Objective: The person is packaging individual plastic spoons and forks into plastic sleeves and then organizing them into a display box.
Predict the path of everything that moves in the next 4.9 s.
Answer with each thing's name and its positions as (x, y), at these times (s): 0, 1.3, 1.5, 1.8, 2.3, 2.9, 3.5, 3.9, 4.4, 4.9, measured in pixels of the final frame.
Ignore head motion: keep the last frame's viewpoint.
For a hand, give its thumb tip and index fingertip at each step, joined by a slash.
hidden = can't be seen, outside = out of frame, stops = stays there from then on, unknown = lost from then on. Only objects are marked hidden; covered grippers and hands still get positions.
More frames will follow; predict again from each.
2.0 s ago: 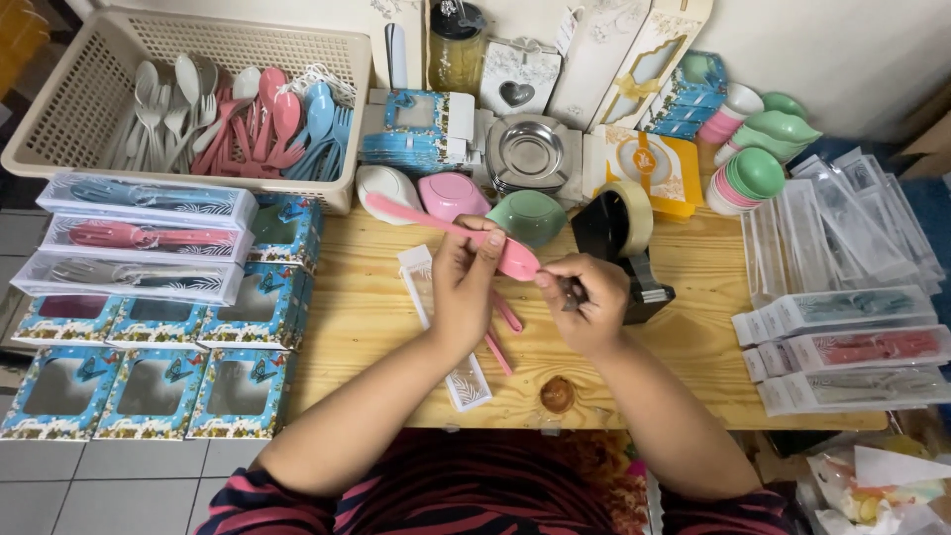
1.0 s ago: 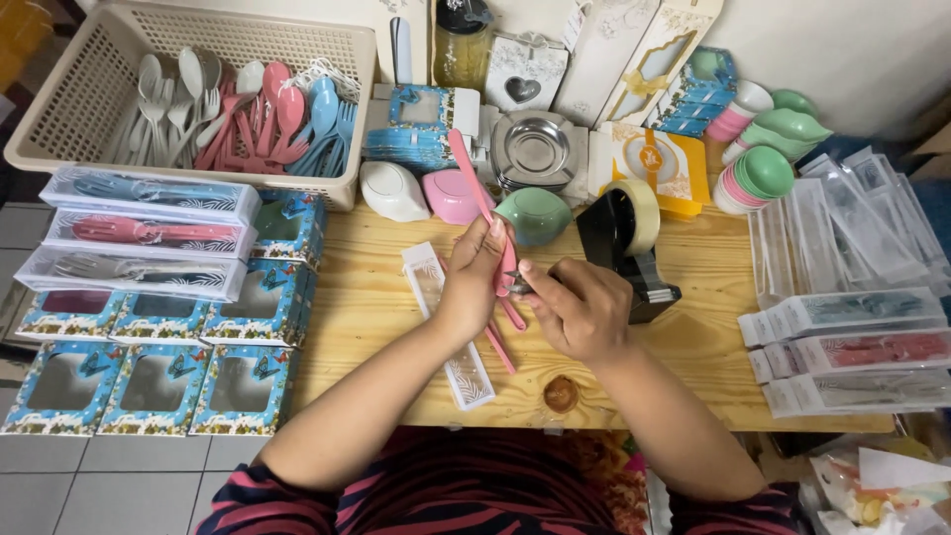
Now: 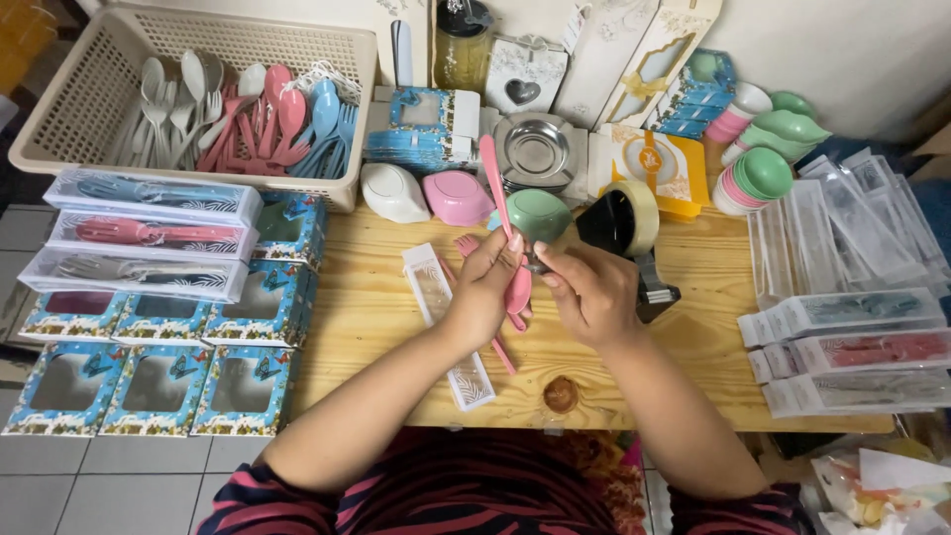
pink plastic spoon: (507, 220) (478, 211) (480, 215) (465, 220) (471, 244) (499, 282) (457, 272) (454, 262) stops
black thread snips: (539, 266) (519, 295) (580, 246) (537, 311) (548, 306) (602, 264) (569, 255) (547, 262) stops
left hand: (516, 240)/(532, 258) (486, 224)/(498, 248) (492, 227)/(507, 253) (476, 229)/(493, 251) (485, 249)/(498, 259) (519, 257)/(515, 260) (501, 227)/(522, 212) (502, 226)/(530, 215) stops
right hand: (555, 275)/(537, 246) (538, 302)/(518, 273) (585, 260)/(563, 219) (507, 302)/(511, 258) (523, 290)/(525, 285) (591, 251)/(576, 253) (566, 260)/(565, 229) (529, 265)/(540, 237) (539, 262)/(540, 240) (535, 267)/(535, 248)

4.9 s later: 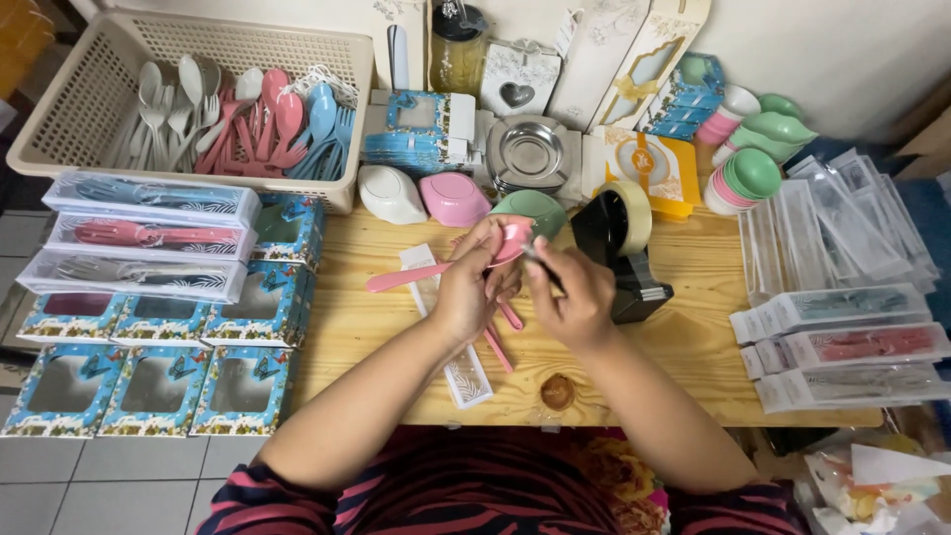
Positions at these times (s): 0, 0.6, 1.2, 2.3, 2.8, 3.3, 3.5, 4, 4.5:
pink plastic spoon: (449, 265) (451, 264) (456, 261) (459, 293) (492, 299) (532, 264) (533, 251) (514, 226) (476, 208)
black thread snips: (542, 265) (550, 267) (558, 268) hidden (540, 296) stops
left hand: (500, 224)/(529, 219) (501, 226)/(531, 220) (509, 232)/(538, 219) (475, 235)/(488, 226) (540, 260)/(548, 258) (521, 267)/(547, 249) (529, 258)/(550, 257) (512, 225)/(532, 213) (475, 202)/(502, 202)
right hand: (532, 264)/(532, 246) (537, 265)/(537, 242) (546, 272)/(546, 247) (504, 285)/(515, 265) (557, 247)/(566, 277) (557, 235)/(583, 267) (641, 225)/(609, 237) (527, 260)/(522, 251) (540, 243)/(557, 190)

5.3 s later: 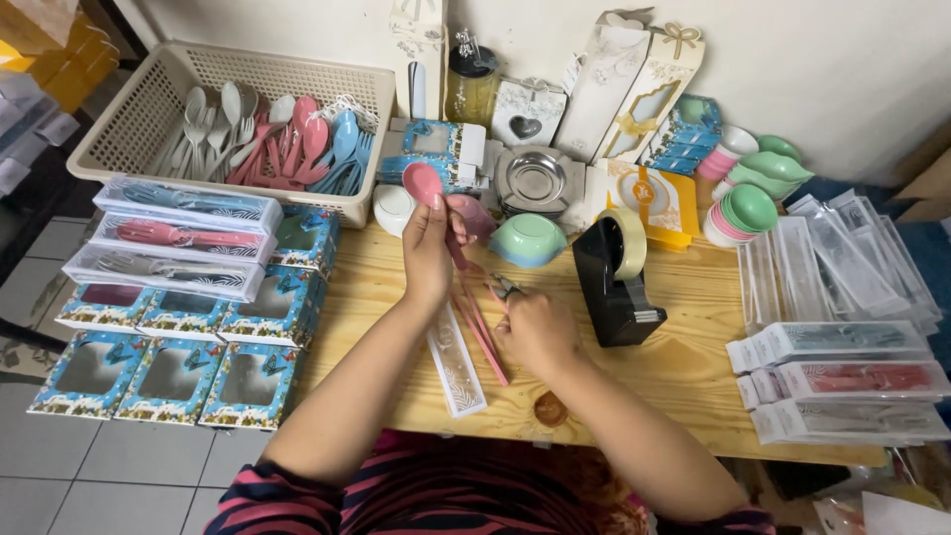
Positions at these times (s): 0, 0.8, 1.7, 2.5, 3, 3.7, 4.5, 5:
pink plastic spoon: (438, 217) (487, 245) (491, 252) (494, 230) (494, 235) (495, 234) (492, 228) (569, 258)
pink plastic fork: (480, 282) (496, 236) (492, 256) (496, 232) (494, 237) (495, 237) (492, 231) (570, 258)
left hand: (433, 198)/(457, 203) (508, 228)/(527, 229) (497, 260)/(521, 248) (508, 237)/(538, 241) (506, 247)/(532, 256) (509, 238)/(529, 263) (507, 244)/(524, 262) (553, 284)/(554, 308)
right hand: (507, 324)/(516, 323) (519, 270)/(517, 270) (514, 286)/(504, 279) (516, 272)/(512, 252) (509, 269)/(507, 244) (506, 276)/(512, 250) (516, 277)/(524, 273) (558, 253)/(550, 278)

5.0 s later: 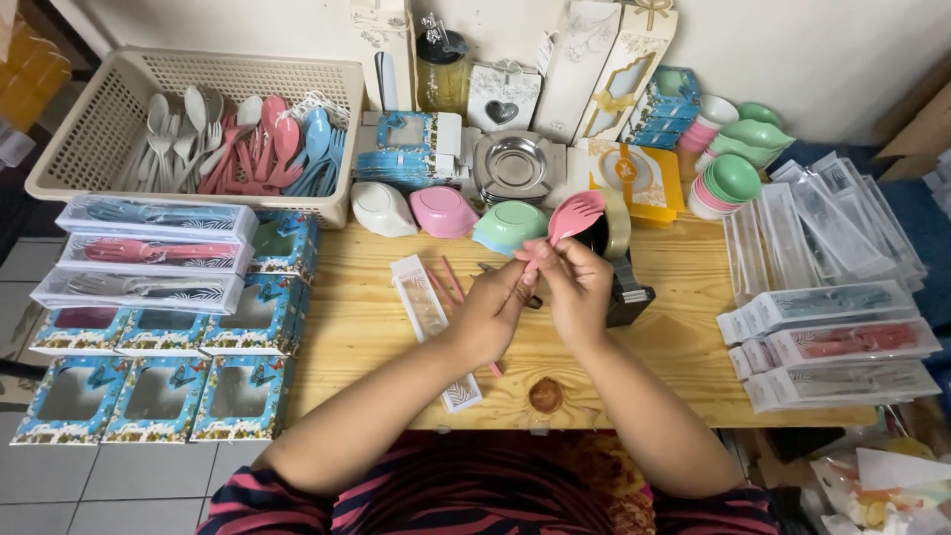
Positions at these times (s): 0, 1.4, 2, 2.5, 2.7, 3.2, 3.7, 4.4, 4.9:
pink plastic spoon: (550, 242) (381, 300) (389, 307) (387, 307) (385, 307) (384, 304) (381, 304) (378, 297) (390, 300)
pink plastic fork: (551, 242) (381, 300) (389, 307) (387, 307) (385, 307) (384, 304) (381, 304) (378, 297) (390, 300)
left hand: (535, 270)/(539, 294) (375, 333)/(384, 363) (381, 337)/(386, 368) (381, 338)/(388, 368) (379, 339)/(388, 368) (378, 337)/(387, 368) (376, 337)/(386, 366) (372, 329)/(382, 358) (376, 348)/(389, 356)
right hand: (538, 239)/(532, 264) (633, 270)/(632, 291) (632, 274)/(658, 251) (644, 288)/(650, 284) (648, 300)/(653, 294) (649, 304)/(658, 305) (638, 315)/(653, 315) (629, 343)/(659, 342) (396, 326)/(400, 321)

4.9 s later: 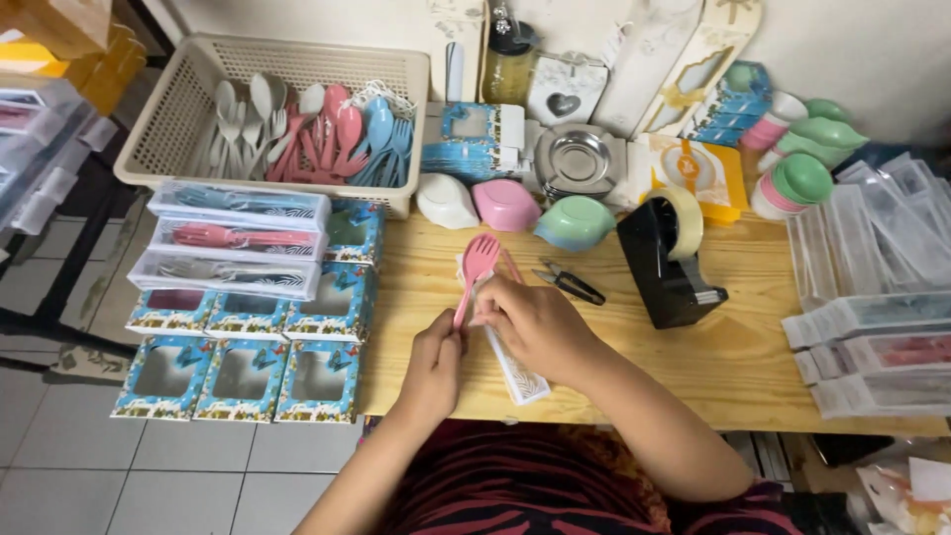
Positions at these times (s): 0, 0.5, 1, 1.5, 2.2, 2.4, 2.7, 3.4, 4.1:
left hand: (454, 337)/(467, 345) (458, 337)/(472, 342) (462, 319)/(473, 344) (452, 312)/(465, 347) (466, 313)/(468, 338) (459, 311)/(463, 337) (467, 323)/(467, 342) (455, 312)/(467, 343) (445, 313)/(462, 349)
right hand: (483, 317)/(490, 312) (480, 301)/(484, 293) (481, 303)/(486, 294) (460, 312)/(458, 292) (465, 296)/(464, 294) (478, 296)/(466, 298) (474, 294)/(472, 294) (466, 300)/(473, 287) (455, 303)/(457, 297)

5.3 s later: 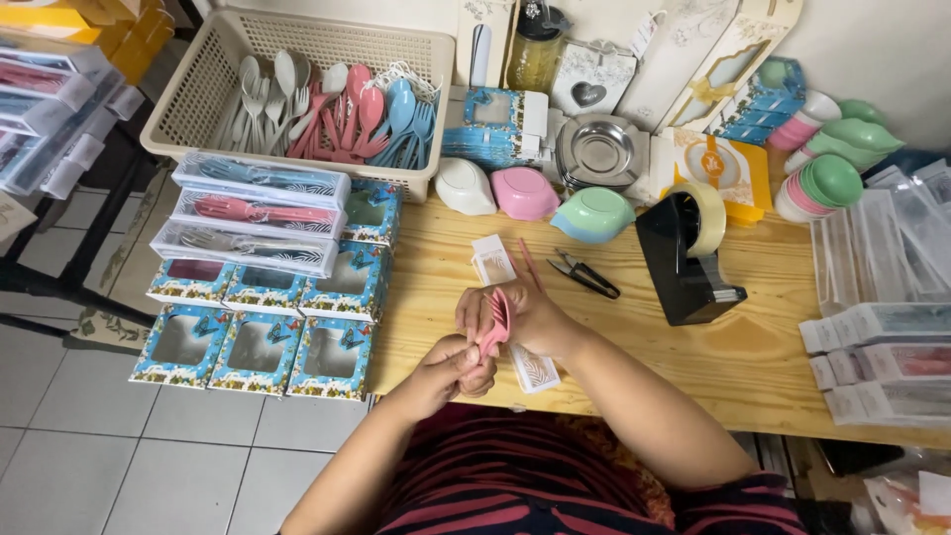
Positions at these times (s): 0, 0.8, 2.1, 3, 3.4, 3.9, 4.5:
pink plastic spoon: (492, 331) (467, 281) (568, 215) (549, 241) (550, 243) (544, 257) (570, 214)
pink plastic fork: (490, 331) (467, 281) (568, 215) (549, 241) (550, 243) (544, 257) (570, 214)
left hand: (479, 344)/(470, 382) (458, 304)/(472, 333) (510, 295)/(473, 289) (525, 270)/(531, 259) (529, 273)/(538, 255) (536, 276)/(534, 276) (527, 301)/(462, 290)
right hand: (476, 347)/(484, 343) (463, 301)/(480, 264) (612, 189)/(620, 171) (570, 221)/(570, 204) (575, 224)/(574, 205) (569, 224)/(566, 217) (622, 194)/(619, 187)

